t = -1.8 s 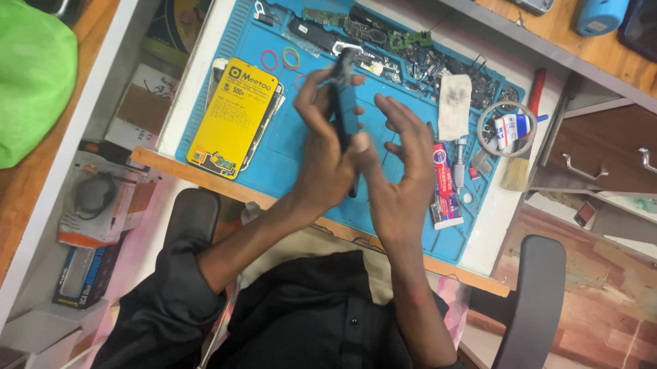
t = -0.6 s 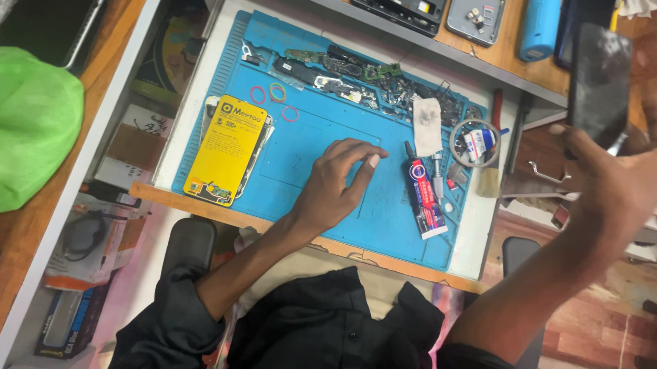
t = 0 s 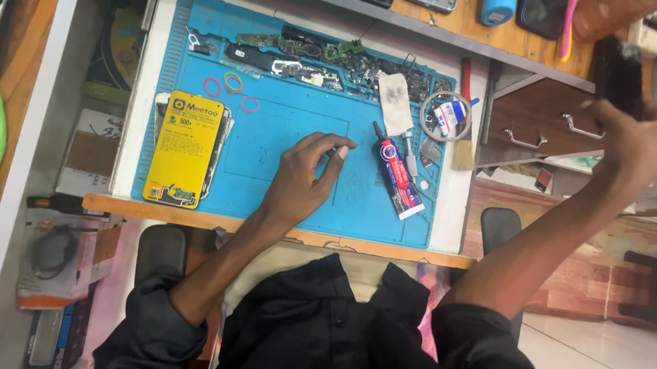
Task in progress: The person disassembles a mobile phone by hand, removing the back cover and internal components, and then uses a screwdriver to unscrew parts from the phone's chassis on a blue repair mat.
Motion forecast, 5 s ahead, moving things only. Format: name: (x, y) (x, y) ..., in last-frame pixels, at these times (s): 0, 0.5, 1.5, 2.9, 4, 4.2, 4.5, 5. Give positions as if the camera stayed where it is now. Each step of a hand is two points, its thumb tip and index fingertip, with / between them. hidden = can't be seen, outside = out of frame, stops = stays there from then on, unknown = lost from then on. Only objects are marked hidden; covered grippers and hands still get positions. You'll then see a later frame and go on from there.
black smartphone with cracked screen: (620, 82) (605, 78) hidden hidden hidden hidden hidden hidden
opened phone chassis with battery: hidden hidden hidden outside (251, 165) (252, 164) (287, 86) (316, 160)
black phone back cover: hidden hidden hidden hidden (256, 172) (253, 155) stops
bunch of yellow and red rubber bands: hidden hidden hidden hidden (251, 180) (252, 180) (274, 97) (320, 175)
left hand: (344, 152)/(350, 146) (349, 156)/(355, 148) (334, 156)/(337, 148) (352, 193)/(356, 179) (369, 220)/(376, 203) (368, 217)/(375, 203) (364, 219)/(364, 200) (291, 147)/(322, 115)
right hand: (590, 119)/(613, 116) (584, 108)/(602, 92) unknown

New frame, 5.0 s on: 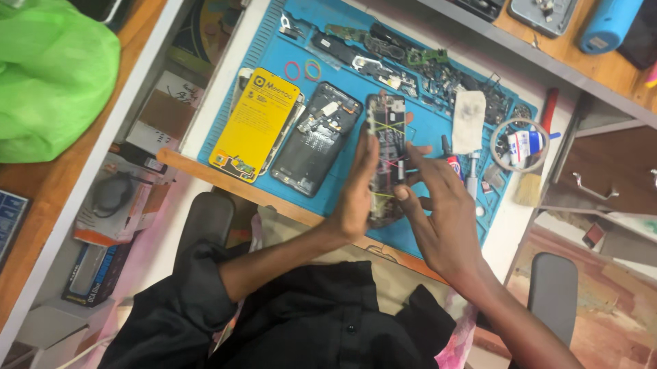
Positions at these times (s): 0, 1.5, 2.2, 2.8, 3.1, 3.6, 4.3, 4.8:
opened phone chassis with battery: (386, 159) (425, 186) (404, 174) (405, 173) (411, 177) (414, 180) (424, 195) (398, 160)
bunch of yellow and red rubber bands: (386, 174) (402, 210) (396, 198) (395, 199) (396, 210) (395, 213) (395, 218) (385, 190)
left hand: (367, 141)/(400, 115) (420, 159)/(458, 137) (384, 138)/(422, 129) (392, 150)/(414, 114) (410, 161)/(422, 117) (428, 171)/(428, 121) (427, 192)/(455, 167) (386, 127)/(427, 119)
right hand: (397, 187)/(408, 145) (524, 159)/(496, 169) (423, 184)/(427, 172) (415, 184)/(423, 177) (412, 184)/(425, 175) (432, 192)/(422, 208) (523, 159)/(503, 175) (483, 173)/(482, 164)

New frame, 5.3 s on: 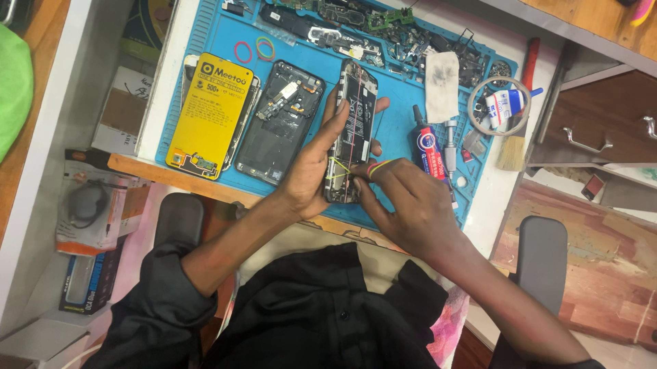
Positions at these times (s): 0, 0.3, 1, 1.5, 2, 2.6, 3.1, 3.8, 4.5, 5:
opened phone chassis with battery: (351, 133) (353, 132) (358, 139) (328, 117) (345, 133) (347, 132) (348, 132) (317, 125) (345, 141) (328, 134)
bunch of yellow and red rubber bands: (351, 169) (353, 170) (369, 185) (348, 207) (385, 215) (379, 174) (380, 174) (359, 203) (544, 141) (395, 73)
left hand: (339, 105)/(359, 79) (356, 119)/(354, 75) (368, 131)/(354, 68) (336, 117)/(305, 50) (335, 114)/(319, 55) (339, 140)/(328, 72) (363, 147)/(333, 83) (335, 141)/(297, 79) (372, 160)/(342, 65) (309, 100)/(324, 56)
right hand: (361, 183)/(365, 172) (361, 181)/(370, 178) (377, 201)/(383, 191) (343, 228)/(342, 221) (364, 228)/(377, 224) (364, 182)/(368, 175) (363, 190)/(375, 186) (363, 215)/(358, 228) (517, 146)/(517, 112) (411, 93)/(405, 95)

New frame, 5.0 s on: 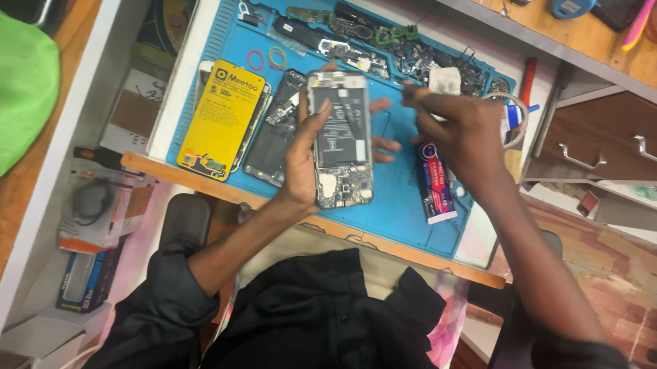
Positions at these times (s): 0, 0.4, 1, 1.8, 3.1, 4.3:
opened phone chassis with battery: (341, 138) (374, 188) (361, 173) (358, 165) (359, 147) (356, 154)
bunch of yellow and red rubber bands: (403, 83) (314, 40) (287, 49) (251, 61) stops
left hand: (327, 105)/(339, 64) (378, 180)/(403, 128) (347, 148)/(382, 113) (325, 127)/(389, 130) (405, 247)/(377, 228) (293, 119)/(274, 93)
right hand: (419, 103)/(412, 105) (316, 49)/(317, 43) (245, 57)/(246, 50) (259, 39)/(240, 29) (366, 131)/(376, 92) (356, 150)/(381, 89)

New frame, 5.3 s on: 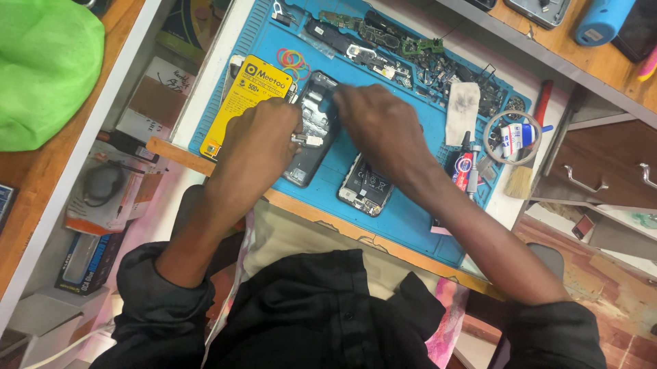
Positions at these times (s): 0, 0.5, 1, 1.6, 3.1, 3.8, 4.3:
black plastic motherboard cover: (341, 100) (392, 132) (392, 130) (397, 134) stops
left hand: (298, 146)/(290, 132) (387, 144)/(382, 105) (391, 140)/(405, 96) (394, 143)/(410, 108) (393, 138)/(402, 108) stops
right hand: (339, 103)/(345, 97) (418, 127)/(404, 137) (423, 140)/(426, 114) (424, 150)/(427, 116) (417, 153)/(421, 114) stops

